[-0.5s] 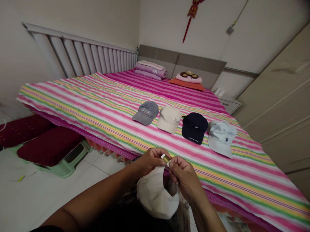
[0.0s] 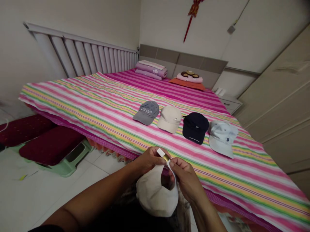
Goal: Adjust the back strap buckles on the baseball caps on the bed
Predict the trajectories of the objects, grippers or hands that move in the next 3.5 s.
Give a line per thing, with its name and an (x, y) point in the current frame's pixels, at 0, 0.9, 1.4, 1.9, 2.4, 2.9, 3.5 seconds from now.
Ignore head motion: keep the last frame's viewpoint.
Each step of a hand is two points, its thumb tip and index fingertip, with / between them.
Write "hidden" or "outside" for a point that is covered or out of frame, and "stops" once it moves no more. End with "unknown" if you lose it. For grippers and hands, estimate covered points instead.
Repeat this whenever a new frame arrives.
white CK baseball cap: (156, 192) (155, 189) (160, 189) (166, 189) (170, 185) (171, 183) (167, 180)
left hand: (166, 162)/(168, 156) (163, 154)/(166, 152) (164, 155)/(166, 152) (164, 139)/(169, 152) (175, 153)/(171, 155) (176, 153)/(172, 153) (172, 153)/(169, 149)
right hand: (170, 160)/(171, 167) (170, 157)/(168, 164) (170, 160)/(172, 166) (176, 160)/(179, 166) (179, 156)/(182, 161) (179, 152)/(183, 159) (182, 155)/(177, 168)

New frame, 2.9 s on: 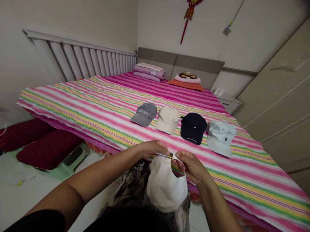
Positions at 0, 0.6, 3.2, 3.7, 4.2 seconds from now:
white CK baseball cap: (167, 185) (163, 182) (149, 158) (146, 162) (152, 165)
right hand: (175, 153)/(179, 160) (178, 156)/(174, 169) (180, 144)/(170, 141) (171, 147)/(160, 145) (177, 147)/(161, 144)

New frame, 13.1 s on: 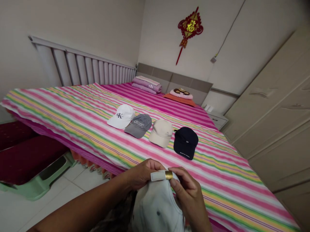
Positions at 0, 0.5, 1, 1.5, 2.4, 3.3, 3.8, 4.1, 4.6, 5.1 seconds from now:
pale blue Polo baseball cap: (158, 206) (156, 211) (155, 215) (153, 207) (152, 202) (151, 203) (151, 202) (150, 199) (139, 186) (127, 166)
left hand: (166, 176)/(166, 179) (165, 180)/(163, 180) (161, 181)/(162, 177) (156, 166)/(158, 167) (151, 167)/(155, 165) (148, 167)/(152, 168) (149, 168)/(154, 170) (141, 173)/(145, 174) (125, 165)/(124, 173) (108, 154)/(112, 151)
right hand: (171, 178)/(169, 171) (167, 181)/(164, 170) (169, 179)/(166, 171) (186, 170)/(185, 163) (173, 178)/(172, 183) (173, 191)/(164, 189) (174, 185)/(167, 180) (171, 178)/(165, 173) (162, 156)/(158, 156) (149, 160)/(138, 161)

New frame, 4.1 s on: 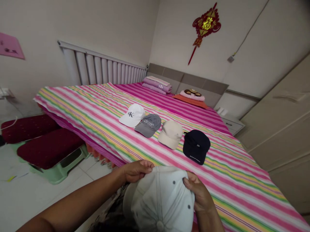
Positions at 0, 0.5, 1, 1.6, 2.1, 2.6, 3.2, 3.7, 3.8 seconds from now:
pale blue Polo baseball cap: (161, 198) (149, 184) (136, 163) (151, 169) (148, 140) (146, 110) (132, 138) (136, 128) (136, 138)
gray baseball cap: (149, 125) (149, 125) (149, 125) (149, 125) (151, 118) (153, 119) stops
left hand: (152, 172)/(156, 173) (136, 163)/(135, 170) (121, 150)/(125, 148) (134, 149)/(136, 152) (146, 122)/(148, 123) (126, 124)/(133, 128) (124, 139)/(127, 135) (127, 128)/(131, 122) (126, 135)/(128, 131)
right hand: (183, 180)/(177, 174) (173, 157)/(169, 157) (160, 160)/(149, 159) (165, 172)/(160, 165) unknown

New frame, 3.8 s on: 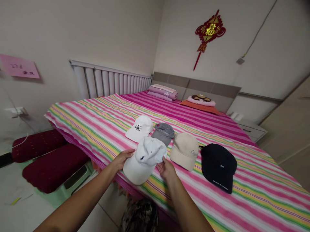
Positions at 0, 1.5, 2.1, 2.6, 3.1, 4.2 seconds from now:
navy baseball cap: (218, 167) (218, 167) (219, 185) outside outside outside
left hand: (134, 154)/(136, 149) (135, 171)/(133, 155) (170, 178)/(174, 176) outside/(206, 224) outside (197, 230)/(196, 226)
right hand: (164, 152)/(161, 152) (228, 188)/(230, 192) (230, 223)/(225, 214) outside/(223, 231) outside/(216, 220) outside

